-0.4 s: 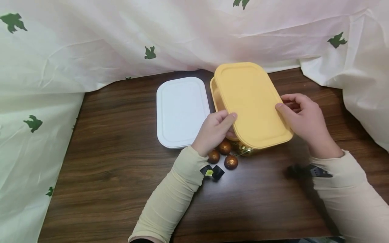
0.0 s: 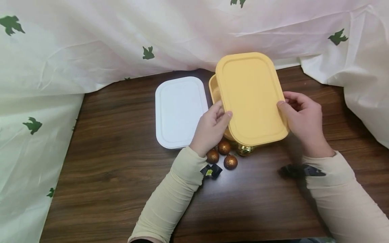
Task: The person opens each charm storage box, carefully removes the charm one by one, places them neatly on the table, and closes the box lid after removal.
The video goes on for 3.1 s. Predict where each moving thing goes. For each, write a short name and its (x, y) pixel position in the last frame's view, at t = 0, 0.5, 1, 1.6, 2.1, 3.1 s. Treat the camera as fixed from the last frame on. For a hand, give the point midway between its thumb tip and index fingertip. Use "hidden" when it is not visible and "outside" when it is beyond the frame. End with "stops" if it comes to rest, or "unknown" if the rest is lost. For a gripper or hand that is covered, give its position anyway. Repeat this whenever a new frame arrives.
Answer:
yellow plastic box lid: (252, 99) (249, 97) (245, 97) (242, 99) (244, 103) hidden
left hand: (236, 107) (229, 102) stops
right hand: (286, 96) (285, 91) (278, 91) (273, 95) (275, 96) unknown

